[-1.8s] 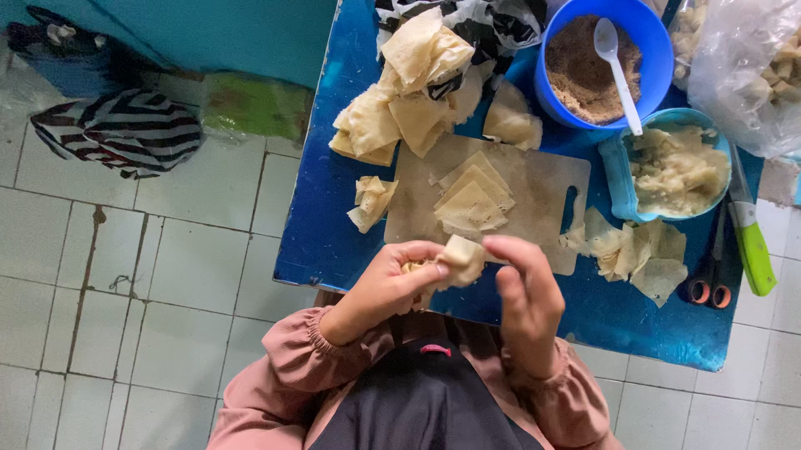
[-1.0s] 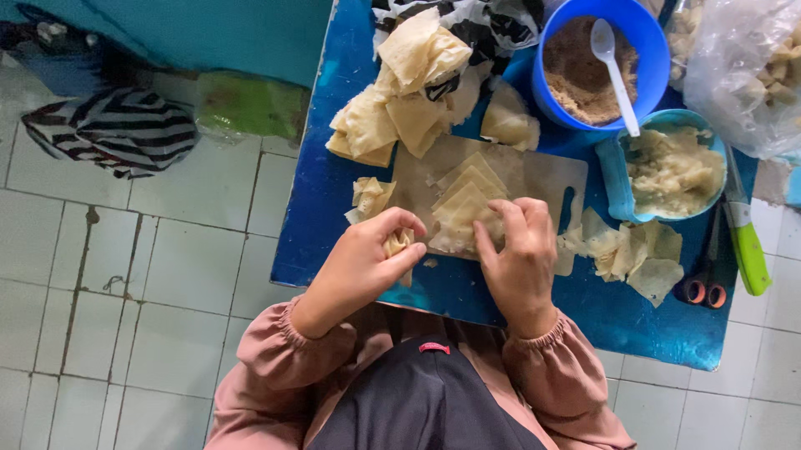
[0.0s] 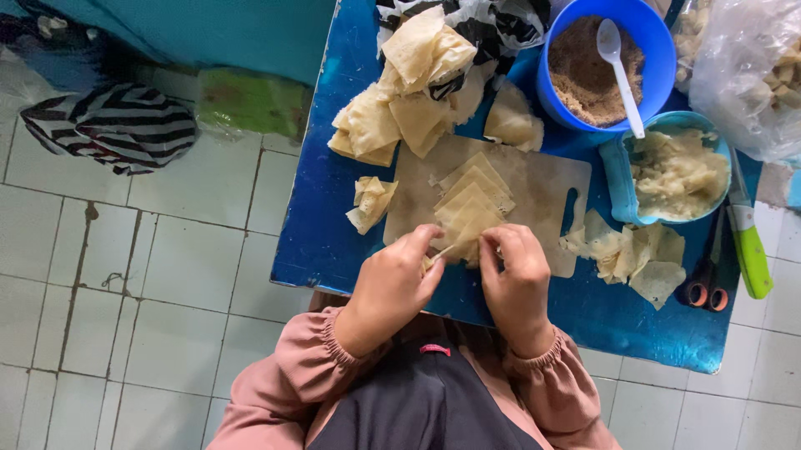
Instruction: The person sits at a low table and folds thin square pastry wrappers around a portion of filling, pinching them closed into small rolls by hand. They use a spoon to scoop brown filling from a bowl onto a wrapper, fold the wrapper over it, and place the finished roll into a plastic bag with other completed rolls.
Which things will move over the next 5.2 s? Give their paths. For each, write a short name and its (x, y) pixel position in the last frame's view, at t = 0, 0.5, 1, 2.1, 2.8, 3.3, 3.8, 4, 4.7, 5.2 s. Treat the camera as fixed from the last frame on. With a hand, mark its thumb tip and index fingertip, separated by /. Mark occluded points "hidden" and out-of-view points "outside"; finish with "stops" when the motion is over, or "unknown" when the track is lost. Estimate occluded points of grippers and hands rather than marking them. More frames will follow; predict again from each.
bunch of pastry wrappers: (427, 264) (414, 269) (416, 258) (410, 267) (410, 263) (403, 261) (429, 284) (420, 286) (420, 281) (419, 278)
torn pastry wrapper: hidden hidden (459, 251) (449, 238) (435, 258) (569, 225) (570, 196) stops
thin square pastry wrapper: hidden hidden hidden hidden hidden (423, 242) (462, 265) (451, 273) (468, 265) (471, 246)
left hand: (441, 260)/(439, 234) (396, 229)/(436, 206) (422, 244)/(433, 213) (438, 257)/(446, 248) (441, 262)/(433, 251) (415, 238)/(424, 223) (454, 269)/(452, 259) (445, 277)/(443, 274) (450, 268)/(443, 269) (413, 239)/(428, 238)
right hand: (484, 238)/(488, 233) (466, 261)/(467, 251) (500, 248)/(494, 241) (458, 275)/(466, 262) (440, 292)/(449, 259) (580, 241)/(579, 228) (480, 279)/(482, 266) (487, 273)/(489, 267) (483, 260)/(482, 242) (456, 270)/(463, 260)

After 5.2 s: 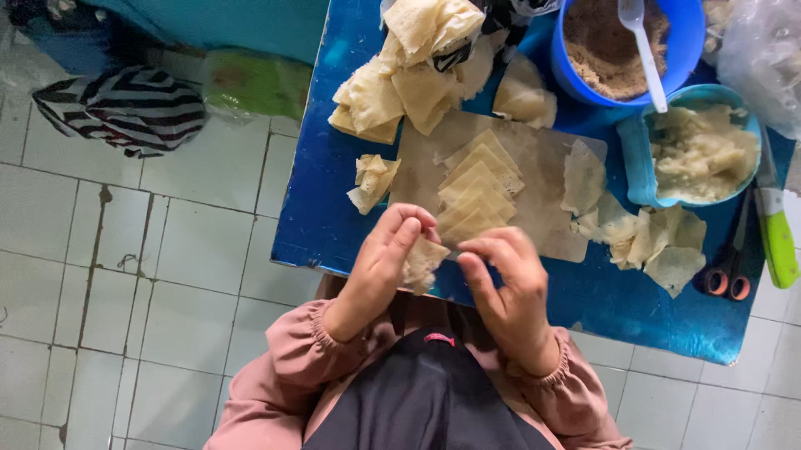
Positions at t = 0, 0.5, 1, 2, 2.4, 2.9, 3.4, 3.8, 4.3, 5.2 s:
bunch of pastry wrappers: (422, 262) (413, 250) (414, 267) (435, 262) (424, 284) (428, 290) (407, 248) (386, 208) (466, 195) (597, 176)
torn pastry wrapper: hidden (471, 259) (443, 243) (566, 225) (624, 217) (624, 217) (624, 217) (624, 217) hidden hidden
thin square pastry wrapper: hidden hidden hidden (439, 237) (456, 273) (471, 283) (463, 257) (475, 259) stops
left hand: (415, 223)/(432, 222) (442, 258)/(443, 236) (442, 260)/(457, 239) (425, 232)/(448, 226) (453, 274)/(460, 265) (458, 282)/(462, 272) (451, 269)/(437, 272) (429, 197)/(411, 161) (584, 190)/(609, 134) (473, 197)/(469, 167)
right hand: (460, 256)/(468, 245) (515, 250)/(516, 250) (460, 268)/(463, 248) (586, 238)/(600, 213) (485, 275)/(485, 266) (491, 284)/(492, 275) (479, 244)/(485, 234) (520, 234)/(531, 222) (661, 201)/(666, 177) (643, 217)/(671, 193)

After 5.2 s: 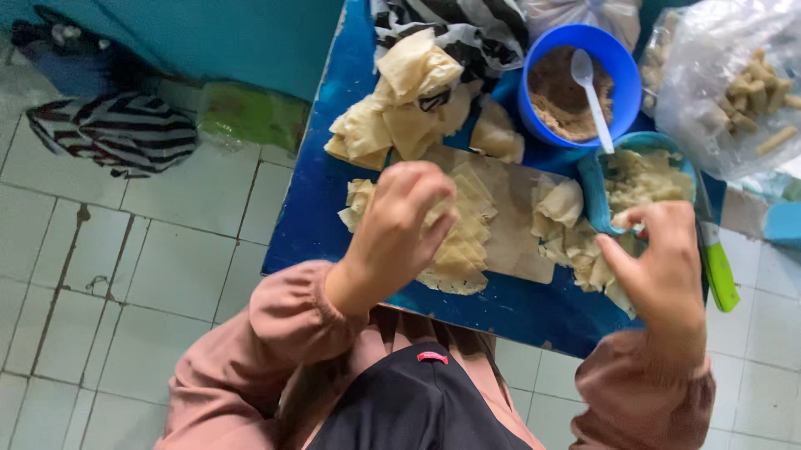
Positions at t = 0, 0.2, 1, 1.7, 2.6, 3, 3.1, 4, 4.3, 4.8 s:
left hand: (451, 216)/(448, 188) (439, 255)/(439, 238) (443, 258)/(444, 225) (440, 265)/(448, 212) stops
right hand: (602, 241)/(624, 220) (521, 273)/(489, 257) (493, 275)/(463, 254) (501, 240)/(466, 205) (522, 214)/(487, 185) (505, 201)/(466, 175) (509, 197)/(472, 166) (571, 270)/(557, 243) (476, 282)/(456, 244) (509, 268)/(495, 236)

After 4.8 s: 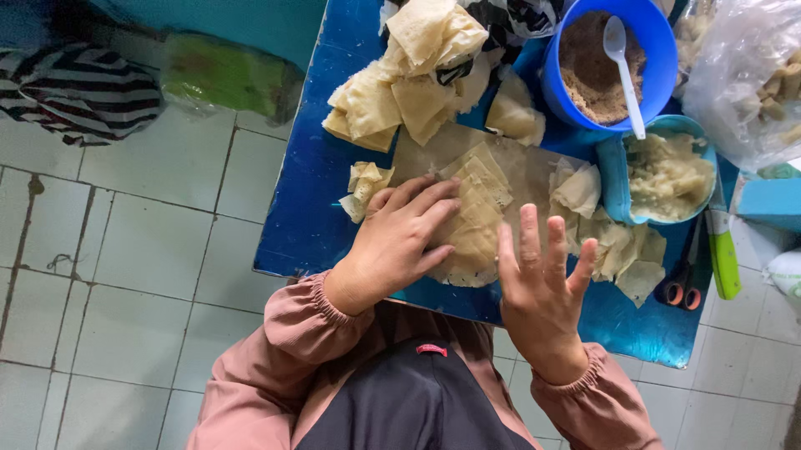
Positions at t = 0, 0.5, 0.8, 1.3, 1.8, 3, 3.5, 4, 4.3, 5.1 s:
thin square pastry wrapper: (467, 271) (467, 271) (467, 271) (467, 271) (467, 271) (525, 315) (537, 244) stops
left hand: (447, 254)/(455, 204) (444, 253)/(452, 205) (438, 250)/(448, 204) (436, 250)/(446, 204) (438, 252)/(447, 201) (490, 286)/(504, 279) (507, 238)/(506, 228) (393, 205)/(379, 186) (371, 206)/(361, 202) (375, 187)/(351, 140)
right hand: (518, 258)/(505, 224) (512, 231)/(497, 199) (611, 238)/(628, 201) (544, 218)/(538, 178) (468, 268)/(477, 230) (544, 323)/(603, 250) (553, 238)/(591, 196) (498, 214)/(501, 188) (432, 200)/(424, 175) (391, 161)/(389, 113)

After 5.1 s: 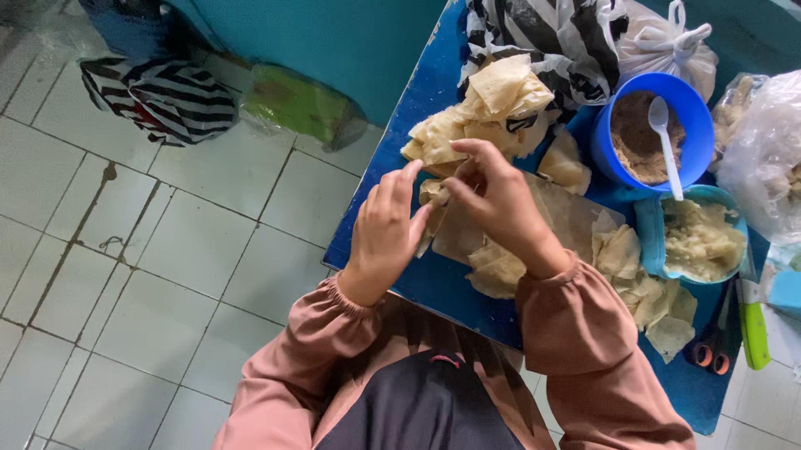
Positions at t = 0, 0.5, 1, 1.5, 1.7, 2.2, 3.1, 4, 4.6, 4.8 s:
white plastic spoon: (666, 144) (666, 144) (666, 144) (666, 144) (666, 144) (666, 144) (652, 150) (591, 290) (573, 310) (634, 241)
small pastry wrapper piece: (436, 196) (431, 183) (449, 192) (555, 319) (555, 341) (565, 287) hidden hidden hidden hidden
left hand: (430, 207)/(420, 163) (422, 180)/(424, 175) (441, 189)/(439, 177) (528, 316)/(525, 291) (530, 327)/(523, 318) (531, 276)/(532, 269) (522, 277)/(529, 271) (520, 269)/(520, 263) (534, 273)/(530, 268) (548, 276)/(544, 274)
right hand: (447, 187)/(452, 147) (455, 196)/(455, 148) (466, 196)/(478, 148) (553, 314)/(558, 276) (552, 333)/(581, 304) (584, 285)/(623, 265) (665, 142)/(655, 146) (644, 318)/(627, 310) (588, 361)/(593, 347) (651, 300)/(664, 294)

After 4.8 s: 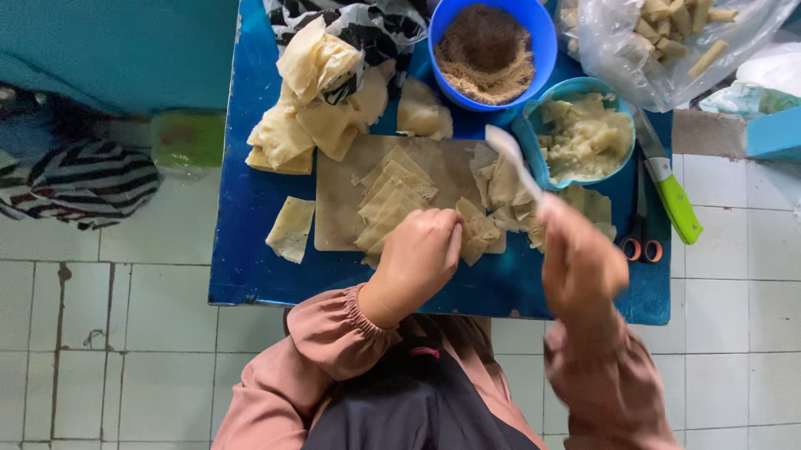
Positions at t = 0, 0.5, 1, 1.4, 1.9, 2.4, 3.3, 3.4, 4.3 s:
white plastic spoon: (517, 164) (498, 68) stops
thin square pastry wrapper: (477, 231) (476, 229) (478, 227) (472, 227) (469, 226) (468, 222) (477, 219) (472, 215) (465, 242)
left hand: (460, 228)/(457, 227) (452, 237)/(450, 238) (455, 242)/(456, 237) (456, 233)/(459, 224) (460, 254)/(453, 243) (451, 236)/(452, 232) (461, 226)/(458, 220) (455, 228)/(456, 225) (451, 244)/(450, 236)
right hand: (551, 217)/(557, 208) (519, 185)/(523, 191) (504, 230)/(506, 221) (477, 233)/(485, 216) (480, 243)/(477, 231) (476, 245)/(476, 230) (475, 235)/(475, 222) (473, 233)/(474, 218) (466, 258)/(469, 246)

